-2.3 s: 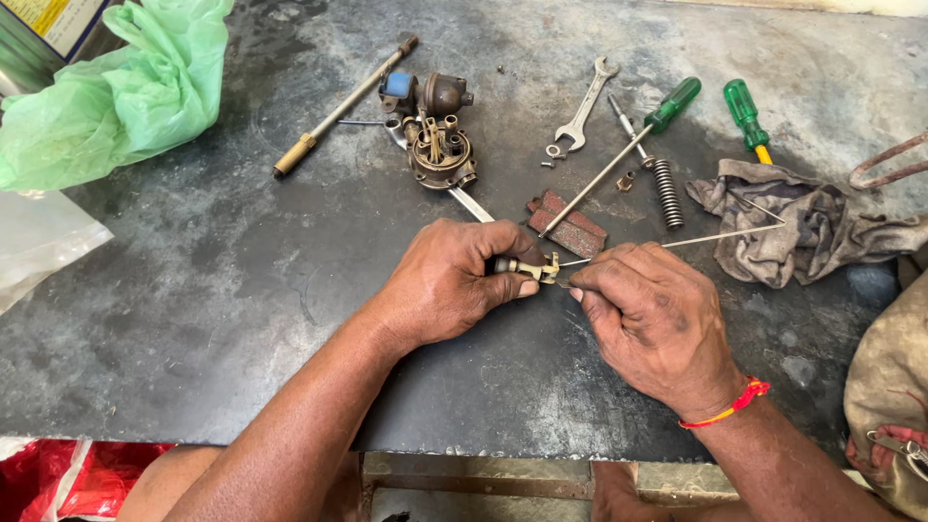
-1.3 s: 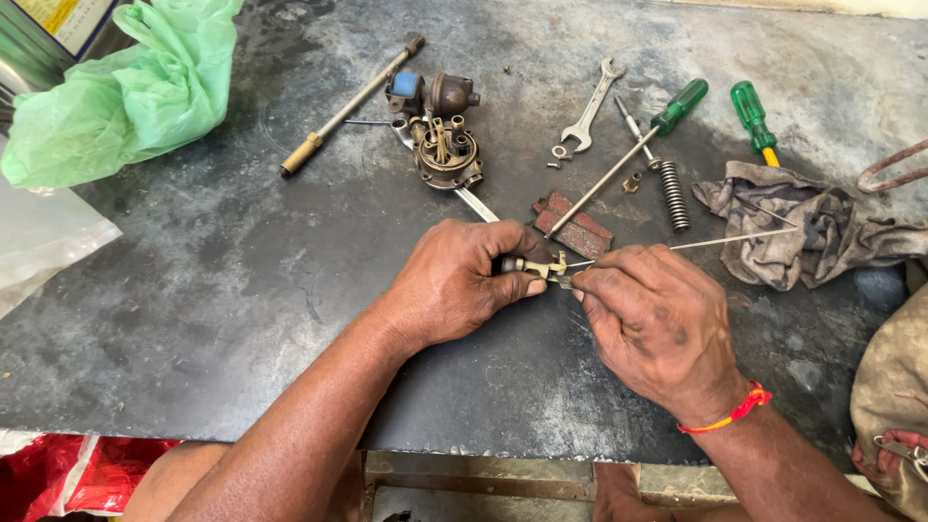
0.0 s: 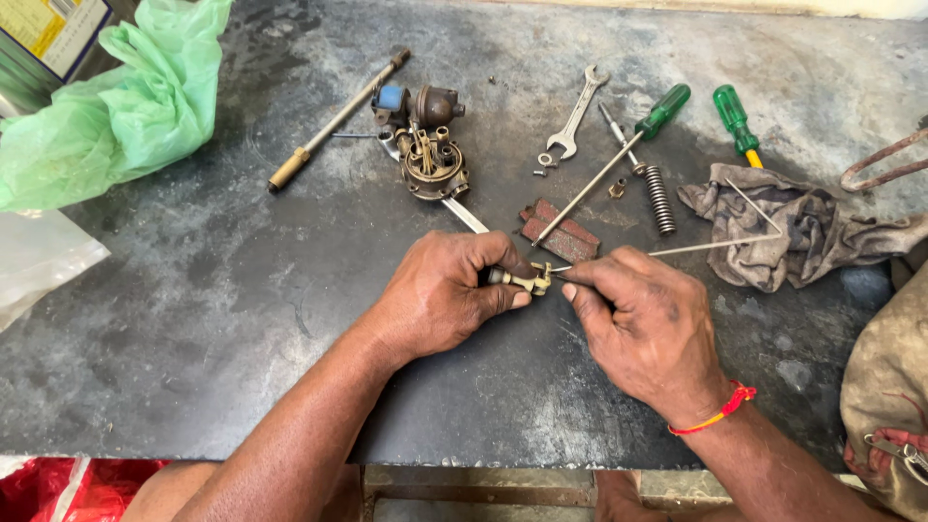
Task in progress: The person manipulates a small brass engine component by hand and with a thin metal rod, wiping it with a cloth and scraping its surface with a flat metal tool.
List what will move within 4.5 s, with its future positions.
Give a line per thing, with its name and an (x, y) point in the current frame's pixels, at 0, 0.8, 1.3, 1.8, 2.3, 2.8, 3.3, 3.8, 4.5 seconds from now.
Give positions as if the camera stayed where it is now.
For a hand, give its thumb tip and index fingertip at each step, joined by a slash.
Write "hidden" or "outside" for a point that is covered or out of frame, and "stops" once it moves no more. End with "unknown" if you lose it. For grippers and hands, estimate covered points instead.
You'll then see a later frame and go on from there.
left hand: (531, 300)/(523, 278) (530, 295)/(520, 278) (531, 297)/(522, 277) (527, 299)/(520, 280) (528, 300)/(522, 280) (526, 302)/(525, 279) (527, 299)/(524, 273) (520, 308)/(514, 275) (515, 317)/(510, 271)
right hand: (571, 287)/(571, 272) (574, 283)/(575, 270) (577, 274)/(581, 262) (575, 267)/(577, 253) (576, 268)/(577, 252) (573, 274)/(577, 262) (570, 278)/(571, 267) (577, 274)/(572, 255) (568, 283)/(573, 260)

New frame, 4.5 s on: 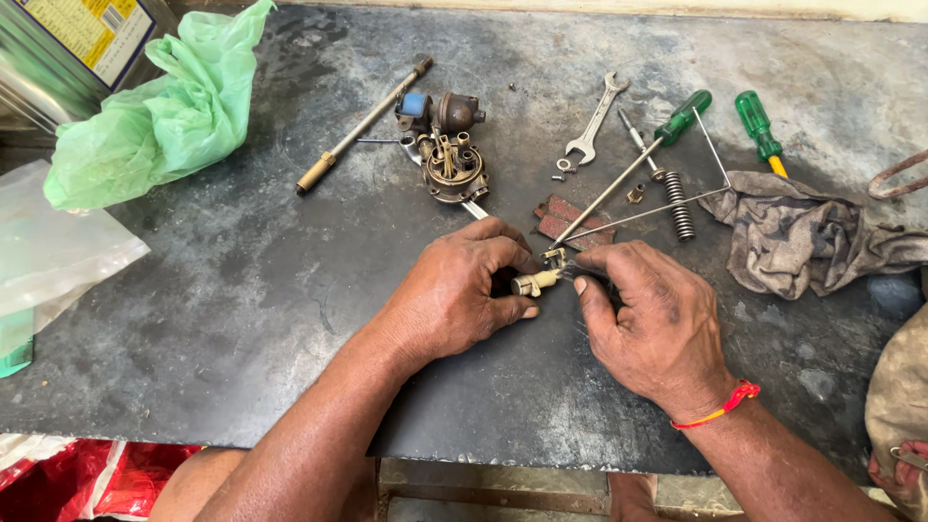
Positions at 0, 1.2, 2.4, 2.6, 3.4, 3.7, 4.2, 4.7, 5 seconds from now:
flat metal scraper blade: (570, 270) (534, 281) (553, 279) (550, 278) (577, 254) (574, 262) (553, 270) stops
left hand: (530, 315)/(526, 270) (531, 309)/(524, 268) (532, 305)/(532, 267) (534, 303)/(533, 267) (540, 299)/(536, 267) stops
right hand: (584, 282)/(588, 259) (551, 284)/(545, 275) (570, 282)/(566, 267) (565, 282)/(564, 267) (597, 258)/(591, 240) (591, 269)/(585, 247) (569, 276)/(559, 255) (567, 277)/(561, 255) (563, 276)/(551, 258)

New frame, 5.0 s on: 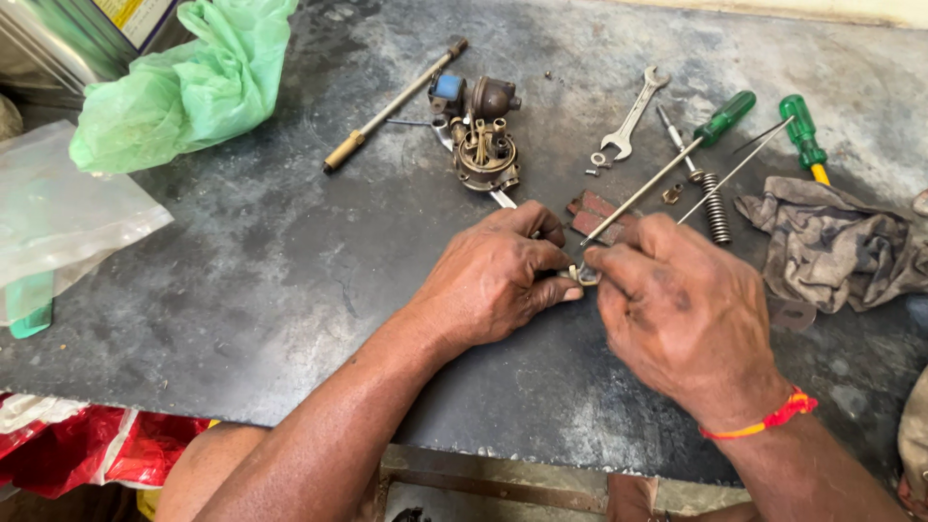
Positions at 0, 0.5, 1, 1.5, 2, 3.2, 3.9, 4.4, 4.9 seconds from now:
flat metal scraper blade: (587, 271) (584, 273) (583, 269) (592, 288) (603, 255) (592, 271) (592, 276) (586, 272) (613, 281)
right hand: (604, 275)/(592, 255) (601, 281)/(591, 260) (601, 281)/(588, 256) (611, 290)/(601, 275) (618, 278)/(612, 244) (586, 297)/(587, 242) (594, 302)/(588, 243) (586, 293)/(577, 233) (598, 284)/(587, 234)

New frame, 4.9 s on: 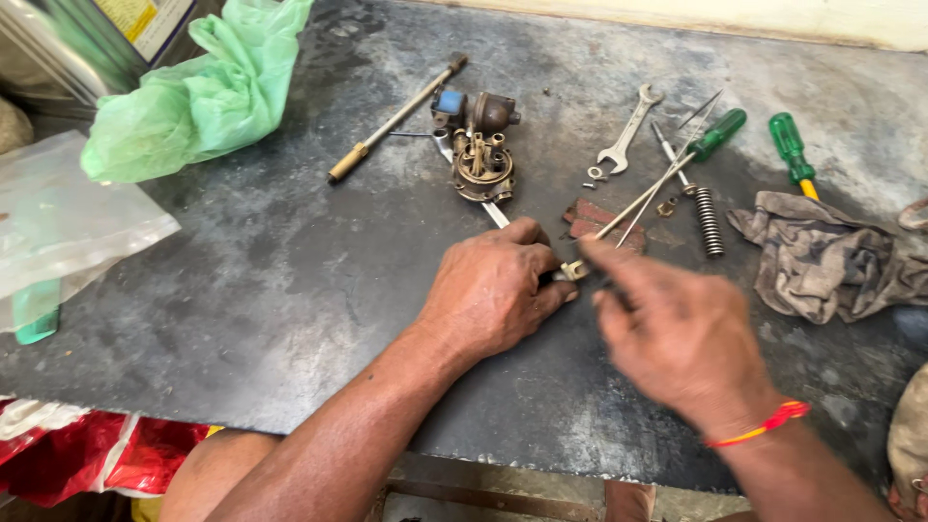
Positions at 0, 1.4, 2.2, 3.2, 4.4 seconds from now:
small brass component with bent linkage rod: (571, 271) (575, 255) (575, 275) (606, 273) (611, 275)
flat metal scraper blade: (610, 287) (627, 227) (620, 251) (702, 243) (711, 226)
left hand: (570, 291)/(547, 274) (561, 277)/(562, 253) (561, 297)/(554, 268) (576, 260)/(607, 247) (592, 258)/(609, 271)
right hand: (596, 290)/(585, 241) (639, 259)/(639, 219) (621, 271)/(623, 231) (651, 231)/(653, 210) (659, 228)/(641, 231)

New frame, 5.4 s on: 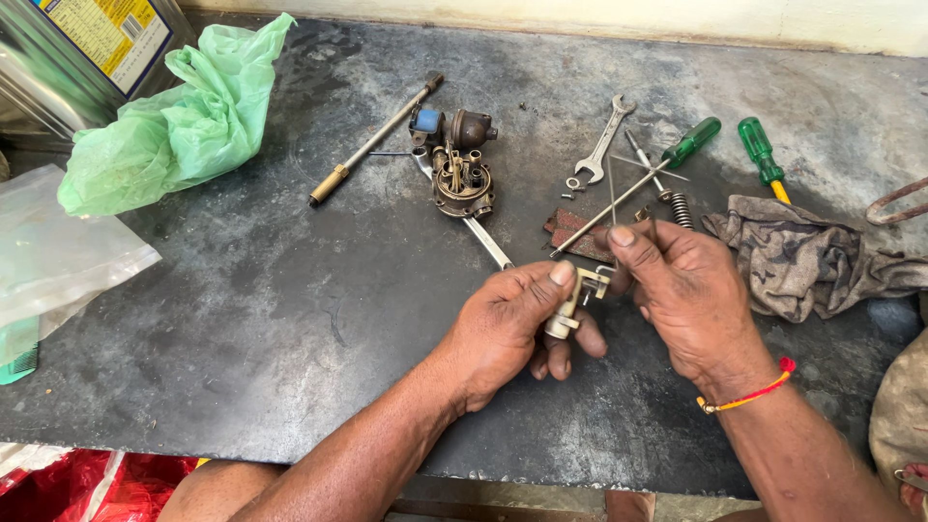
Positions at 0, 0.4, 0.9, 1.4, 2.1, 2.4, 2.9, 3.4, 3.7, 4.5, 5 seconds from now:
small brass component with bent linkage rod: (574, 300) (552, 282) (548, 277) (558, 271) (557, 272) (556, 272) (558, 272) (559, 271) (559, 272) (538, 279) (535, 276)
flat metal scraper blade: (648, 232) (612, 248) (595, 277) (582, 269) (576, 271) (574, 268) (577, 269) (577, 271) (578, 277) (558, 272) (565, 272)
left hand: (562, 262)/(599, 299) (539, 246)/(570, 275) (536, 248)/(556, 283) (547, 252)/(559, 271) (545, 253)/(556, 273) (543, 252)/(553, 275) (546, 255)/(555, 275) (549, 255)/(556, 274) (547, 254)/(556, 273) (526, 249)/(551, 275) (523, 247)/(546, 271)
right hand: (619, 234)/(601, 248) (624, 257)/(615, 241) (604, 287)/(605, 268) (598, 282)/(598, 267) (591, 287)/(595, 272) (594, 283)/(600, 272) (594, 287)/(600, 276) (596, 287)/(603, 277) (593, 292)/(596, 281) (576, 287)/(579, 270) (583, 285)/(582, 268)

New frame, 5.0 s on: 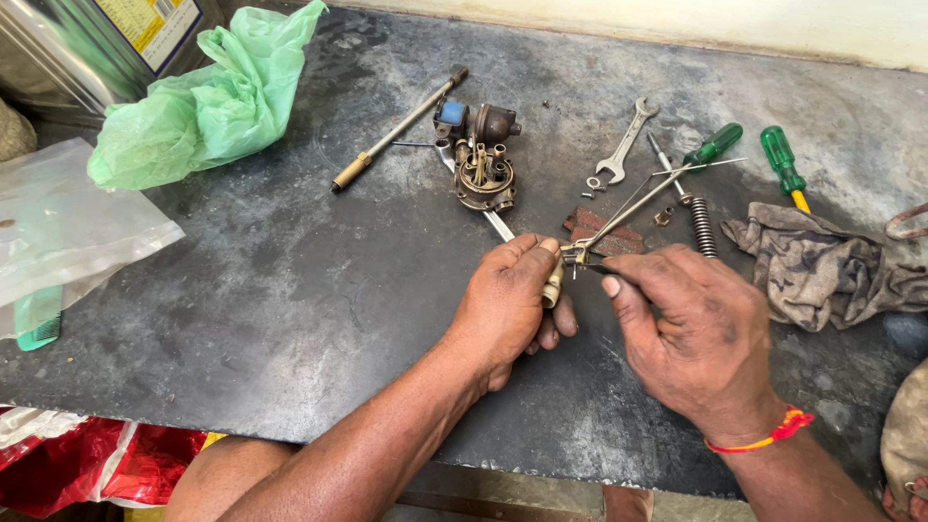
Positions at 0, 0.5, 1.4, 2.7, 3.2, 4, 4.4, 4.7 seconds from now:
small brass component with bent linkage rod: (560, 271) (540, 265) (547, 270) (540, 268) (546, 269) stops
flat metal scraper blade: (594, 267) (585, 278) (570, 276) (562, 270) (567, 267) (564, 266) (613, 284) (604, 270)
left hand: (550, 241)/(571, 267) (531, 237)/(549, 259) (537, 239)/(566, 256) (527, 243)/(555, 255) (536, 247)/(556, 263) (536, 242)/(559, 262) (537, 245)/(558, 257) (540, 246)/(554, 268)
right hand: (611, 280)/(612, 264) (600, 297)/(595, 266) (581, 297)/(581, 266) (577, 290)/(577, 260) (584, 285)/(590, 262) (582, 284)/(587, 263) (623, 295)/(615, 275) (619, 292)/(614, 270)

